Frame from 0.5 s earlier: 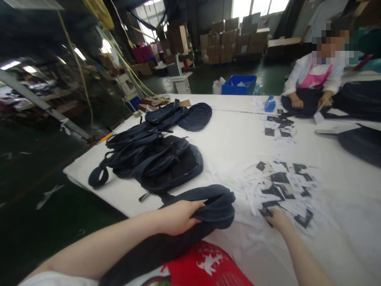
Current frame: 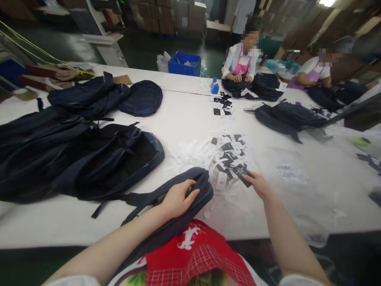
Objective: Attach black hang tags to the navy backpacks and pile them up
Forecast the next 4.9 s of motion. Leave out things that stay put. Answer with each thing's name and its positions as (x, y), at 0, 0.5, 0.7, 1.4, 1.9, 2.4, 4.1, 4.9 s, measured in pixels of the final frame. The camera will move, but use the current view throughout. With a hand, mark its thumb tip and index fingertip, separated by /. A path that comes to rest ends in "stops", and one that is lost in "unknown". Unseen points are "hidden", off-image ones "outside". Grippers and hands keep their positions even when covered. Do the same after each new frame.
navy backpack: (170, 214) (159, 213) (154, 232) (165, 256) (177, 284) stops
black and white hang tag set: (243, 175) (238, 179) (214, 184) (212, 192) (209, 203) (212, 208) hidden (165, 265)
left hand: (197, 190)/(196, 186) (190, 190)/(193, 184) (194, 190)/(197, 178) unknown
right hand: (243, 176)/(241, 175) (256, 164)/(253, 172) (227, 168)/(223, 173) unknown

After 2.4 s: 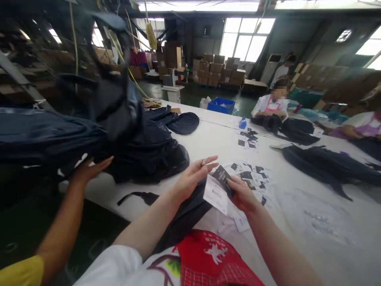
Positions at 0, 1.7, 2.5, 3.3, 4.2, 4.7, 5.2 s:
black and white hang tag set: (219, 187) hidden (179, 213) (178, 207) (145, 191) (112, 229) (105, 250)
left hand: (210, 172)/(210, 171) (212, 170)/(191, 146) (212, 200)/(216, 174) (205, 181)/(203, 186) (166, 162)/(166, 166) (132, 186)/(133, 191) (127, 206)/(125, 214)
right hand: (227, 181)/(222, 177) (205, 183)/(204, 181) (201, 182)/(201, 185) (217, 174)/(217, 177) (204, 214)/(193, 213) (221, 200)/(214, 185) (221, 181)/(219, 187)

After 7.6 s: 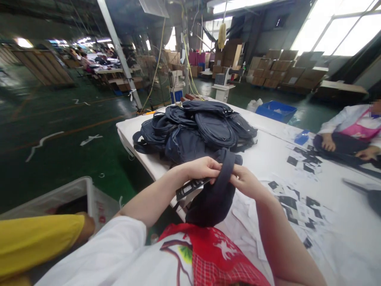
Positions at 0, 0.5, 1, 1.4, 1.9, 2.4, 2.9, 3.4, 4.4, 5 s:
navy backpack: (213, 197) (209, 181) (204, 188) (202, 190) (171, 203) (171, 203) (171, 203) (171, 203) (210, 186) (208, 185)
black and white hang tag set: (190, 191) (176, 173) (156, 182) (172, 163) (187, 167) (178, 172) (197, 153) (208, 149) (242, 145) (246, 140)
left hand: (225, 177)/(223, 182) (210, 157)/(213, 164) (189, 159)/(193, 167) (188, 143)/(190, 159) (199, 151)/(200, 159) (195, 144)/(205, 157) (190, 152)/(190, 131) (199, 149)/(197, 144) (221, 168)/(224, 139) (204, 167)/(211, 152)
right hand: (225, 173)/(215, 171) (221, 164)/(221, 169) (225, 162)/(226, 171) (243, 159)/(232, 162) (211, 185)/(214, 144) (208, 167)/(197, 156) (215, 155)/(206, 153) (227, 154)/(224, 151) (245, 145)/(244, 146) (246, 139)/(247, 140)

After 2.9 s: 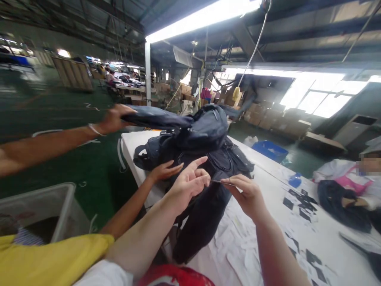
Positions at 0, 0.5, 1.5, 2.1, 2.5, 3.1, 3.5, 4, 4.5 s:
navy backpack: (202, 218) (202, 218) (224, 215) (218, 214) (213, 217) (211, 220) (213, 220) (220, 219) (230, 232)
black and white hang tag set: (225, 182) (229, 179) (248, 179) (251, 175) (237, 169) (236, 172) (233, 180) (247, 180) hidden
left hand: (212, 179)/(209, 160) (212, 177)/(208, 171) (226, 198)/(232, 171) (210, 195)/(219, 181) (218, 188)/(220, 178) (216, 193)/(224, 180) (221, 198)/(223, 182) (219, 200)/(216, 191) outside/(263, 254)
right hand: (227, 185)/(220, 182) (237, 186)/(233, 182) (248, 179)/(247, 180) (249, 173)/(249, 175) (236, 167)/(235, 169) (237, 170)/(236, 172) (233, 179)/(233, 181) (256, 220)/(251, 219) (267, 245)/(262, 242)

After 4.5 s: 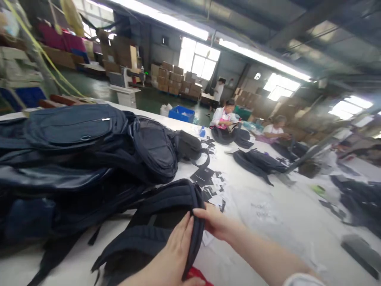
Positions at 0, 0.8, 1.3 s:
navy backpack: (161, 230) (231, 181) (256, 164)

